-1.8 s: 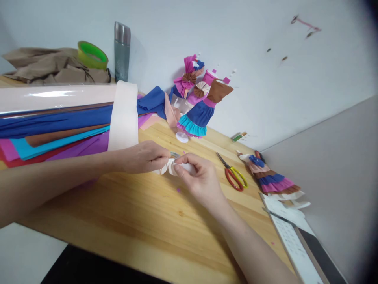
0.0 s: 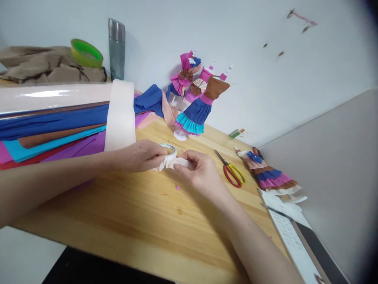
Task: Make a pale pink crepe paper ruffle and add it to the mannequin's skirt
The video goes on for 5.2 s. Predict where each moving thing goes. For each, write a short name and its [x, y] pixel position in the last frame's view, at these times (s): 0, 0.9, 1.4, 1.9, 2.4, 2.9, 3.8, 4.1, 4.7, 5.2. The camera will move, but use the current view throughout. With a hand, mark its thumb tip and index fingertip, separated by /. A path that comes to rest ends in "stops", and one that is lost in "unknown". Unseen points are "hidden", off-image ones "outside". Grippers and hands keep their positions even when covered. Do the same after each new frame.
right hand: [175, 165]/[178, 168] [170, 167]/[177, 172] [169, 171]/[171, 172] [173, 166]/[180, 172] [174, 164]/[179, 168] [173, 163]/[181, 167] [179, 162]/[185, 167] [177, 164]/[180, 167] [176, 164]/[177, 166] [173, 164]/[181, 166]

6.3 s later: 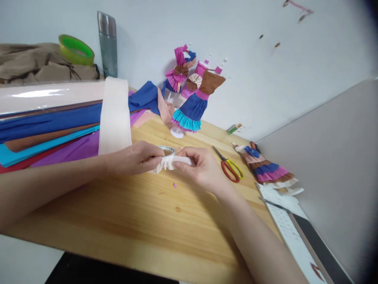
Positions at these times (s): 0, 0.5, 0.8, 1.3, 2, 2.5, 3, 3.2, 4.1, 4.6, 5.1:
right hand: [174, 164]/[177, 168] [174, 162]/[174, 165] [174, 162]/[175, 165] [174, 161]/[179, 165] [177, 156]/[182, 163] [173, 163]/[175, 167] [172, 163]/[175, 166] [170, 163]/[173, 166] [174, 156]/[181, 161] [175, 158]/[181, 163] [178, 159]/[182, 160]

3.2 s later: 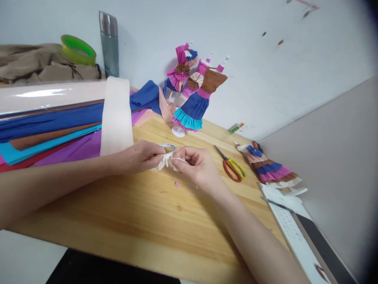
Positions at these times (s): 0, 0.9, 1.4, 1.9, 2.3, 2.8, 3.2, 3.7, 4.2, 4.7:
right hand: [172, 161]/[174, 164] [175, 154]/[183, 160] [176, 156]/[182, 162] [179, 157]/[184, 159] [179, 157]/[172, 148] [187, 161]/[181, 158] [183, 144]/[179, 157] [174, 163]/[181, 166] [176, 163]/[180, 167] [175, 163]/[178, 167]

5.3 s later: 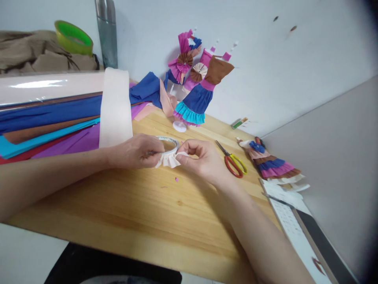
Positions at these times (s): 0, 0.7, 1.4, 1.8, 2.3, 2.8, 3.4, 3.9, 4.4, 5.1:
pale pink crepe paper ruffle strip: [169, 160] [171, 163] [172, 147] [173, 140] [169, 141] [170, 141] [172, 139] [172, 141] [172, 143] [164, 165]
white double-sided tape roll: [167, 146] [166, 148] [169, 136] [164, 129] [164, 130] [166, 132] [166, 129] [166, 130] [167, 134] [164, 148]
left hand: [158, 156]/[149, 162] [158, 160]/[149, 164] [159, 146]/[154, 155] [159, 141]/[153, 150] [159, 140]/[152, 150] [162, 138]/[159, 152] [163, 138]/[157, 151] [163, 139]/[155, 149] [162, 142]/[151, 151] unknown
right hand: [175, 157]/[178, 159] [175, 161]/[180, 162] [195, 135]/[198, 141] [172, 143]/[172, 156] [170, 144]/[170, 153] [168, 146]/[167, 154] [170, 147]/[172, 156] [170, 147]/[171, 155] [190, 140]/[187, 145] [172, 156]/[169, 160]

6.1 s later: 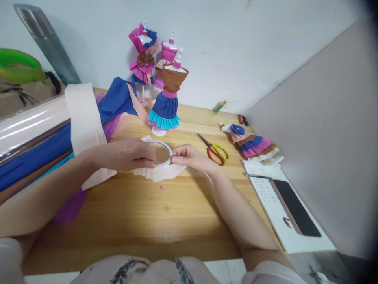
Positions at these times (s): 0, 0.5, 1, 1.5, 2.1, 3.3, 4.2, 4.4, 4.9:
pale pink crepe paper ruffle strip: [162, 172] [159, 167] [159, 167] [155, 167] [154, 164] [155, 166] [157, 155] [158, 154] [159, 158]
white double-sided tape roll: [158, 154] [155, 151] [155, 152] [154, 152] [155, 151] [157, 151] [158, 144] [158, 144] [157, 147]
left hand: [155, 164]/[142, 168] [154, 157]/[140, 161] [156, 158]/[142, 163] [155, 157]/[142, 162] [156, 154]/[142, 160] [158, 156]/[143, 160] [158, 147]/[148, 158] [159, 148]/[148, 157] [155, 152]/[143, 159]
right hand: [171, 159]/[170, 163] [168, 162]/[170, 164] [169, 164]/[171, 169] [163, 163]/[166, 167] [162, 160]/[164, 165] [162, 159]/[173, 162] [164, 154]/[166, 155] [162, 153]/[168, 155] [186, 139]/[182, 142]

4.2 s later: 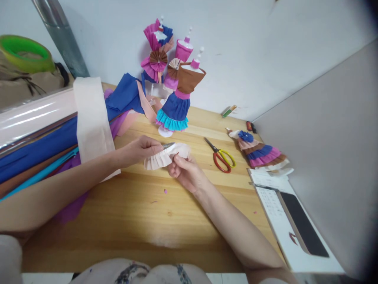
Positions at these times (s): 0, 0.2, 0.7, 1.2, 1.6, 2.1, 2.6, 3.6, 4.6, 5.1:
pale pink crepe paper ruffle strip: [165, 157] [166, 157] [166, 161] [167, 165] [167, 165] stops
left hand: [166, 149]/[154, 160] [167, 150]/[155, 159] [163, 154]/[149, 161] [163, 157]/[151, 163] [163, 156]/[151, 162] [164, 155]/[150, 160] [166, 155]/[151, 161] stops
right hand: [173, 158]/[173, 158] [170, 157]/[175, 158] [197, 144]/[191, 146] [173, 159]/[181, 158] [173, 163]/[178, 164] [172, 164]/[175, 167] [171, 163]/[172, 166] [170, 161]/[177, 164] [173, 160]/[176, 164] [173, 159]/[179, 165]

